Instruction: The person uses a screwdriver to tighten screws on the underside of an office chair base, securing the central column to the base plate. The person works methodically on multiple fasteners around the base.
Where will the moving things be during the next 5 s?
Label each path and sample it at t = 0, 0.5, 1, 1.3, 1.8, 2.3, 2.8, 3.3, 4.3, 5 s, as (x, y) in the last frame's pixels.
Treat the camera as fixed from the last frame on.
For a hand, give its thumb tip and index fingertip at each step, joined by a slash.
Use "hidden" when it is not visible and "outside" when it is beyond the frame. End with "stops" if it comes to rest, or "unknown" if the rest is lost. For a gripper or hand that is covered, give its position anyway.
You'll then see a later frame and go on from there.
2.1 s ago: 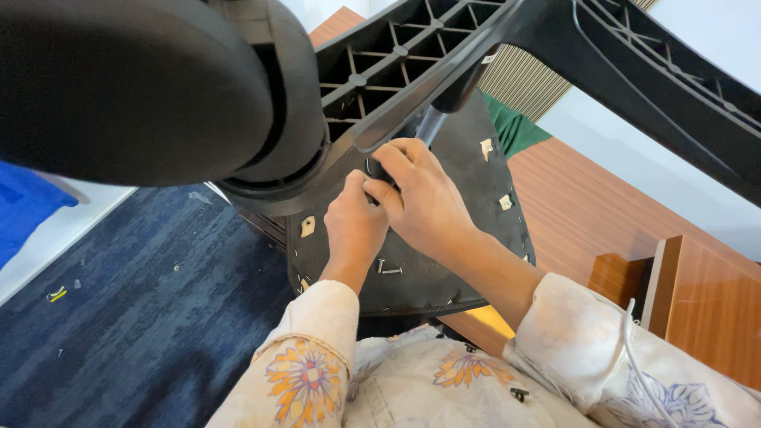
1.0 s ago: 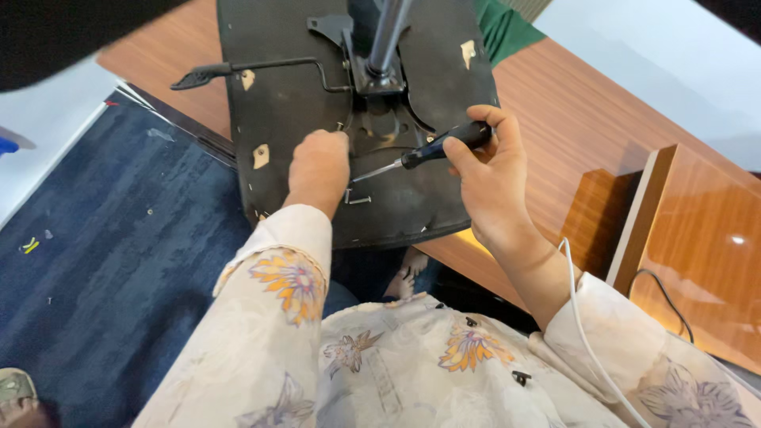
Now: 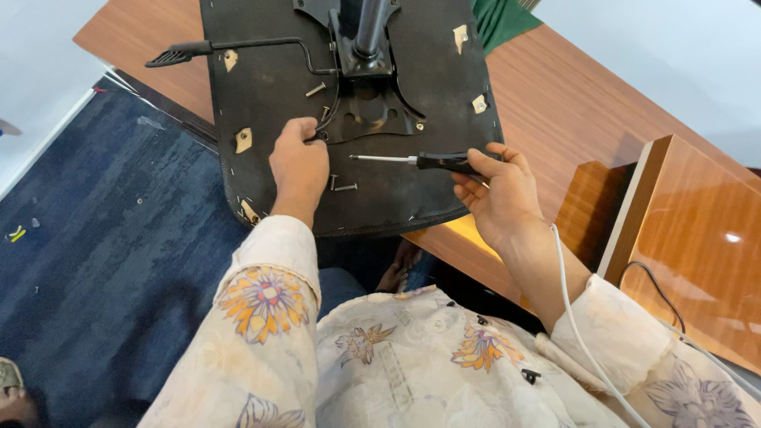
black-handled screwdriver: (426, 160) (483, 131) (502, 142) (504, 141) (503, 143) (495, 147) (489, 160) (496, 156) (481, 118) (448, 103)
silver screw: (346, 188) (346, 188) (353, 171) (344, 171) (299, 162) (308, 137) (315, 114) (322, 94) (294, 94) (294, 94)
silver screw: (333, 182) (333, 174) (333, 168) (325, 164) (279, 149) (285, 127) (290, 108) (295, 90) (280, 82) (280, 82)
left hand: (316, 143)/(312, 120) (349, 206)/(342, 173) (370, 222)/(334, 161) (356, 224)/(327, 157) (311, 213)/(283, 131) (324, 178)/(314, 171) (299, 113)/(291, 114) (297, 93)/(296, 77) (399, 171)/(418, 132) (435, 126)/(437, 96)
right hand: (476, 154)/(487, 145) (523, 142)/(522, 146) (539, 152)/(538, 154) (542, 152)/(541, 154) (543, 156)/(548, 152) (535, 157)/(535, 157) (528, 170)/(528, 171) (533, 174)/(544, 173) (499, 113)/(518, 98) (439, 114)/(451, 76)

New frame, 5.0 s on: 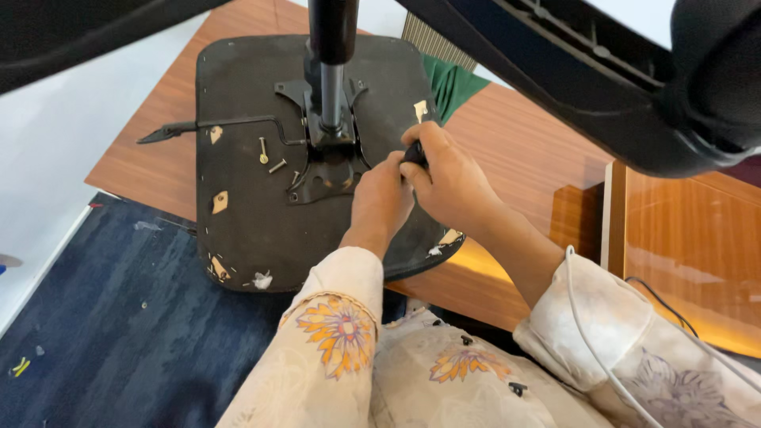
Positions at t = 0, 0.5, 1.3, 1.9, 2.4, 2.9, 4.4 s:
left hand: (405, 178)/(402, 153) (412, 175)/(403, 158) (406, 192)/(394, 172) (399, 231)/(381, 183) (394, 247)/(399, 220) (396, 249)/(399, 225) (413, 159)/(405, 143)
right hand: (403, 168)/(409, 137) (532, 64)/(428, 85) (397, 154)/(415, 140) (399, 157)/(410, 140) (409, 156)/(402, 142) (405, 154)/(406, 149) (415, 158)/(407, 151)

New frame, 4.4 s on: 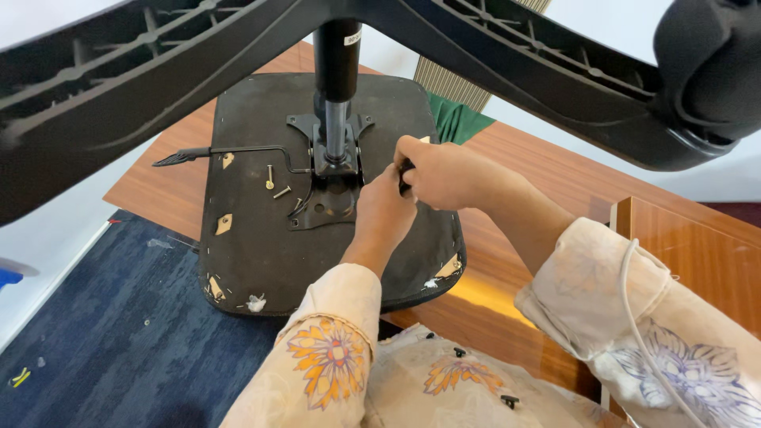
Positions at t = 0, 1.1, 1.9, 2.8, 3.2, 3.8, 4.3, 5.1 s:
left hand: (412, 186)/(405, 170) (418, 198)/(404, 183) (415, 199)/(407, 176) (412, 192)/(401, 179) (418, 195)/(404, 177) (417, 202)/(401, 187) (419, 200)/(404, 182) (415, 197)/(401, 171)
right hand: (415, 185)/(408, 178) (408, 183)/(415, 178) (406, 181)/(409, 171) (401, 177)/(405, 164) (406, 170)/(415, 164) (414, 179)/(409, 167) (407, 171)/(422, 163) (407, 186)/(403, 174)

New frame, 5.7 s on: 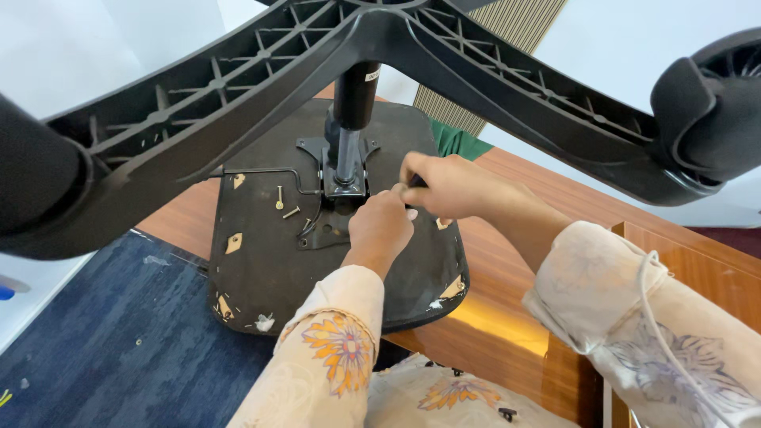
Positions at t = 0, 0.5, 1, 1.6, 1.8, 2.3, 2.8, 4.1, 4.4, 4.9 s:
right hand: (410, 196)/(410, 189) (419, 200)/(409, 199) (422, 197)/(413, 198) (414, 200)/(412, 191) (408, 191)/(421, 188) (425, 203)/(412, 207) (406, 187)/(416, 170) (406, 191)/(419, 177) (398, 186)/(425, 174) (397, 190)/(407, 187)

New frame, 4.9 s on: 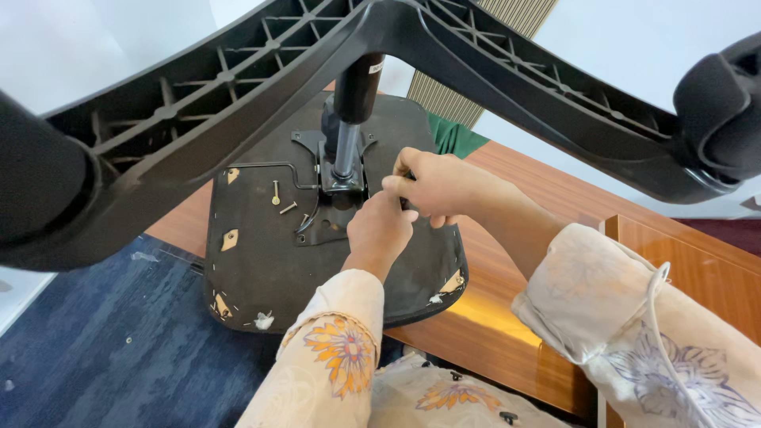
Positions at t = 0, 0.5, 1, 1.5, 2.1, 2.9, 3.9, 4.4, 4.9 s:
left hand: (413, 215)/(398, 202) (409, 208)/(401, 186) (407, 216)/(393, 196) (407, 210)/(399, 192) (412, 210)/(398, 189) (417, 210)/(398, 193) (400, 204)/(384, 197) (409, 208)/(391, 192) (388, 226)/(385, 216)
right hand: (393, 187)/(403, 183) (411, 190)/(406, 179) (398, 194)/(399, 185) (396, 172)/(415, 176) (398, 182)/(413, 170) (404, 199)/(400, 195) (381, 194)/(393, 182) (389, 187)/(400, 168) (407, 202)/(399, 194)

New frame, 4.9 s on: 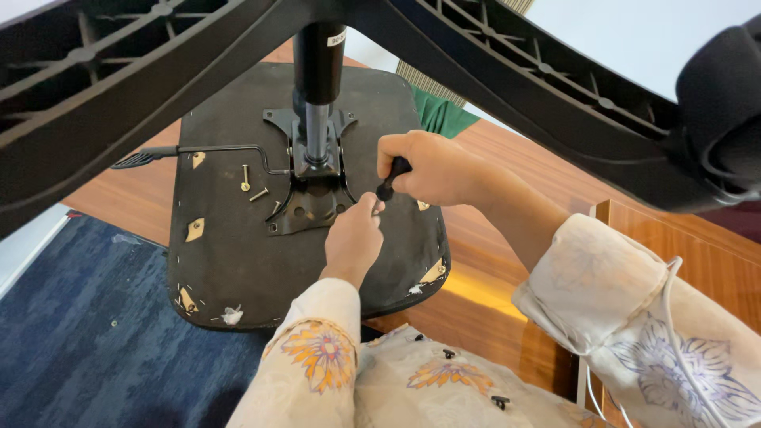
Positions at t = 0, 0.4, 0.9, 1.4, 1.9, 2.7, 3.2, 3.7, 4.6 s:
black-handled screwdriver: (388, 187) (384, 190) (393, 182) (395, 183) (393, 178) (391, 172) (395, 173) (396, 174) (382, 183)
left hand: (380, 210)/(377, 199) (383, 211)/(378, 186) (397, 194)/(384, 178) (397, 194)/(386, 176) (398, 194)/(386, 169) (389, 195)/(381, 169) (400, 191)/(386, 170) (404, 188)/(384, 169) (391, 196)/(377, 178)
right hand: (397, 184)/(389, 176) (401, 189)/(395, 194) (374, 164)/(392, 162) (381, 169)/(400, 168) (385, 162)/(400, 152) (382, 161)/(397, 139) (388, 159)/(401, 141) (386, 159)/(406, 142) (376, 170)/(389, 157)

